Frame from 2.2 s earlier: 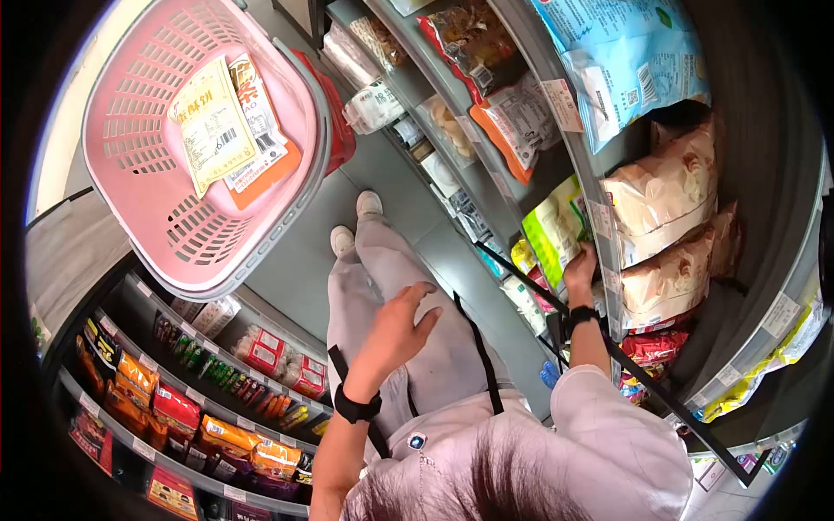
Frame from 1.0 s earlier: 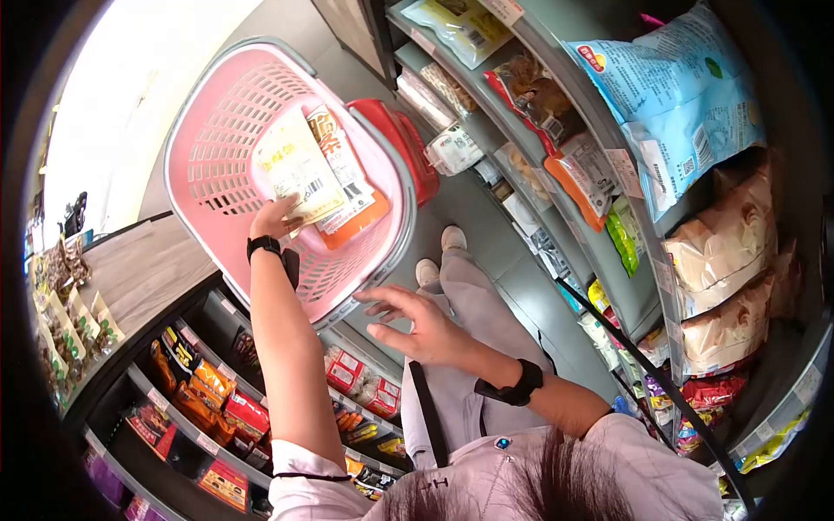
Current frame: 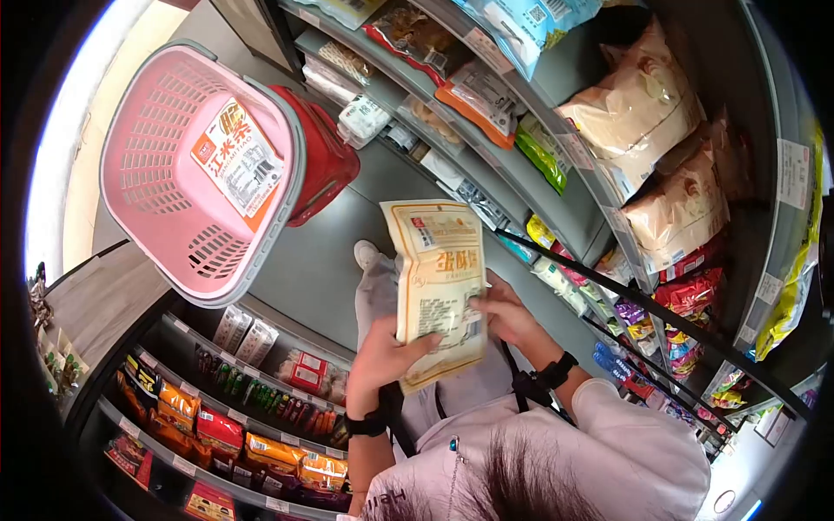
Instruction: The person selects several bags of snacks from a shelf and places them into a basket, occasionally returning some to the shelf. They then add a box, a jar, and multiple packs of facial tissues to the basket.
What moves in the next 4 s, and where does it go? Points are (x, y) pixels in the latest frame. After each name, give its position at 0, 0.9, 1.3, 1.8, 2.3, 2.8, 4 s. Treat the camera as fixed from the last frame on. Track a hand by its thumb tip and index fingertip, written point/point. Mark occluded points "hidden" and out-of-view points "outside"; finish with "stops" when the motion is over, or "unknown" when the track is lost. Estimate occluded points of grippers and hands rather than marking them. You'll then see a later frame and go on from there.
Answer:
lime-green snack bag: (545, 151) (539, 149) (544, 158) (541, 170) (544, 172) (539, 156) (539, 156)
pale yellow biscuit bag: (439, 289) (570, 206) (570, 210) (571, 215) (578, 213) (587, 211) hidden
left hand: (436, 339)/(434, 325) (543, 191)/(551, 175) (550, 190)/(541, 170) (535, 187)/(522, 177) (542, 208)/(531, 185) (462, 258)/(441, 235) (240, 174)/(238, 180)
right hand: (470, 300)/(461, 269) (591, 206)/(595, 199) (592, 213)/(600, 204) (591, 217)/(601, 210) (581, 204)/(601, 198) (575, 216)/(590, 202) (237, 223)/(243, 213)

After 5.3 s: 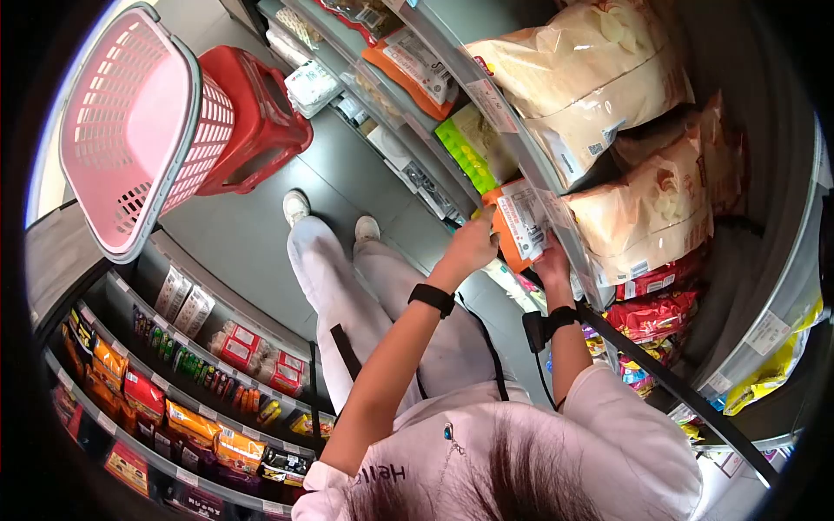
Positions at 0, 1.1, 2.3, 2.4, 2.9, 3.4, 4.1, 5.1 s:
white and orange rice-stick bag: (521, 224) hidden hidden hidden hidden (536, 211) stops
clear chips bag with green stripe: (376, 91) (376, 91) (376, 91) (376, 91) (376, 91) (376, 91) (376, 91) (335, 121)
left hand: (494, 237)/(492, 208) (422, 206)/(419, 191) (259, 222)/(260, 208) (255, 221)/(256, 207) (255, 219)/(254, 205) (119, 238)/(111, 244) (103, 247)/(93, 235) (305, 170)/(288, 142)
right hand: (550, 233)/(544, 224) (479, 183)/(487, 169) (400, 43)/(443, 32) (384, 21)/outside (336, 14)/outside (178, 128)/(204, 104) (186, 148)/(201, 98) (361, 152)/(363, 135)

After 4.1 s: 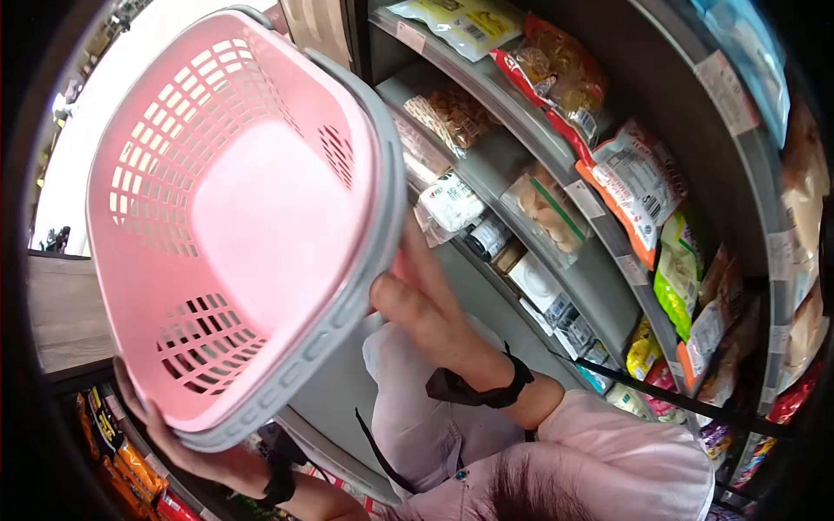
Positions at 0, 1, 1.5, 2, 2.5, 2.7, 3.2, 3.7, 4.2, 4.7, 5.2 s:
pink shopping basket: (248, 228) (241, 228) (241, 228) (241, 228) (241, 228) (241, 228) (241, 228) (241, 228) (241, 228) (241, 228) (215, 212)
clear chips bag with green stripe: (549, 214) (523, 261) (419, 339) (137, 218) (291, 281) (291, 281) (291, 281) (291, 281) hidden hidden hidden
clear cracker bag with red label: (447, 120) (447, 120) (447, 120) (447, 120) (454, 115) (436, 106) (427, 97) (432, 112) (442, 298) (137, 227) (200, 183)
left hand: (138, 403)/(120, 359) (497, 329)/(462, 284) (461, 499)/(301, 511) (98, 269)/(72, 206) (251, 516)/(202, 474) (372, 466)/(365, 433) (370, 415)/(363, 389) (391, 391)/(384, 360) (463, 424)/(418, 366) unknown
right hand: (355, 289)/(369, 187) (552, 301)/(562, 280) (532, 433)/(551, 447) (217, 243)/(203, 215) (457, 174)/(471, 143) (449, 155)/(464, 123) (459, 118)/(468, 122) (498, 150)/(496, 144) (531, 401)/(512, 387) (381, 483)/(306, 476) (277, 361)/(306, 331)

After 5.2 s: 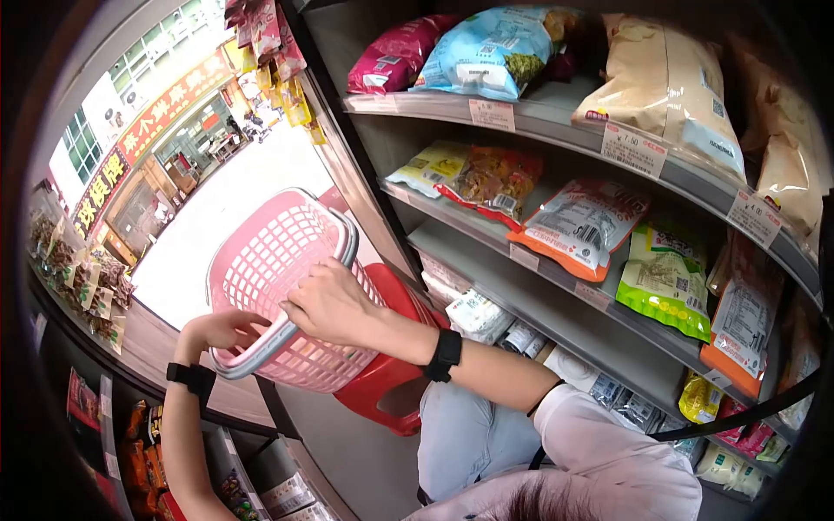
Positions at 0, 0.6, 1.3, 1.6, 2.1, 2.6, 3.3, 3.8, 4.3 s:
clear cracker bag with red label: (287, 279) (310, 279) (315, 274) (313, 273) (290, 259) (255, 235) (472, 371) (483, 350) (474, 257)
left hand: (252, 347)/(270, 327) (293, 320)/(294, 311) (295, 314)/(297, 303) (306, 306)/(308, 295) (303, 305)/(306, 291) (210, 242)/(228, 212) (438, 433)/(450, 404) (449, 379)/(443, 359) (447, 381)/(435, 354)
right hand: (289, 308)/(307, 307) (295, 306)/(309, 304) (288, 305)/(303, 305) (286, 303)/(300, 305) (286, 302)/(301, 303) (298, 304)/(292, 287) (506, 367)/(480, 360) (503, 355)/(497, 343) (503, 254)/(506, 237)

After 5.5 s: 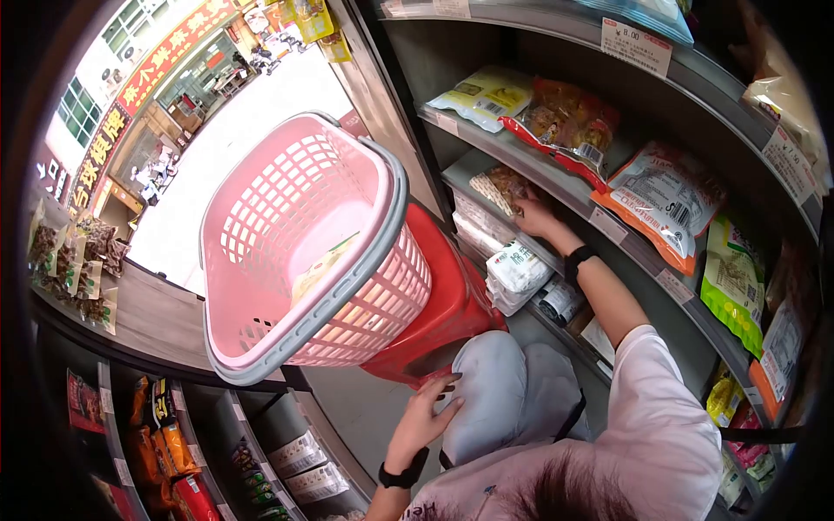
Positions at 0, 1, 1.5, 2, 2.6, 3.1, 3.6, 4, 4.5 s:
clear chips bag with green stripe: (326, 271) (273, 246) (247, 232) (213, 334) (619, 354) (633, 276) (632, 280) (640, 289) (640, 289)
white facial tissue pack: (517, 272) (517, 272) (517, 272) (517, 272) (517, 272) (517, 272) (521, 276) (521, 273) (529, 294)
left hand: (461, 405)/(457, 379) (329, 279)/(328, 275) (210, 221)/(222, 207) (111, 435)/(70, 367) (600, 408)/(640, 379) (547, 388)/(574, 363) (529, 329)/(518, 287) (522, 301)/(507, 261) (539, 342)/(521, 315)
right hand: (510, 221)/(508, 206) (470, 361)/(458, 346) (491, 370)/(479, 358) (528, 481)/(499, 401) (653, 358)/(630, 341) (675, 285)/(676, 276) (642, 317)/(659, 280) (560, 387)/(563, 365) (552, 366)/(556, 343)

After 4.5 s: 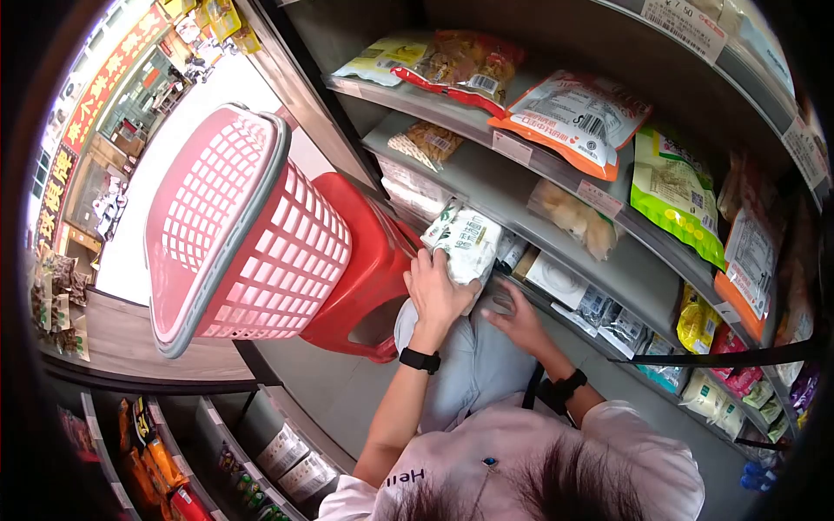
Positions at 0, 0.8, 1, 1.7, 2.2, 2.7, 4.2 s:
white facial tissue pack: (461, 242) (336, 275) (68, 311) (284, 266) stops
white facial tissue pack: hidden hidden (464, 249) (464, 249) (456, 232) (452, 232) (96, 244)
left hand: (471, 283)/(445, 258) (315, 437)/(239, 434) unknown
right hand: (491, 307)/(492, 285) (408, 393)/(423, 237) (261, 357)/(214, 248) (258, 295)/(221, 254) (449, 249)/(462, 253) (454, 236)/(448, 242) (312, 456)/(256, 375)

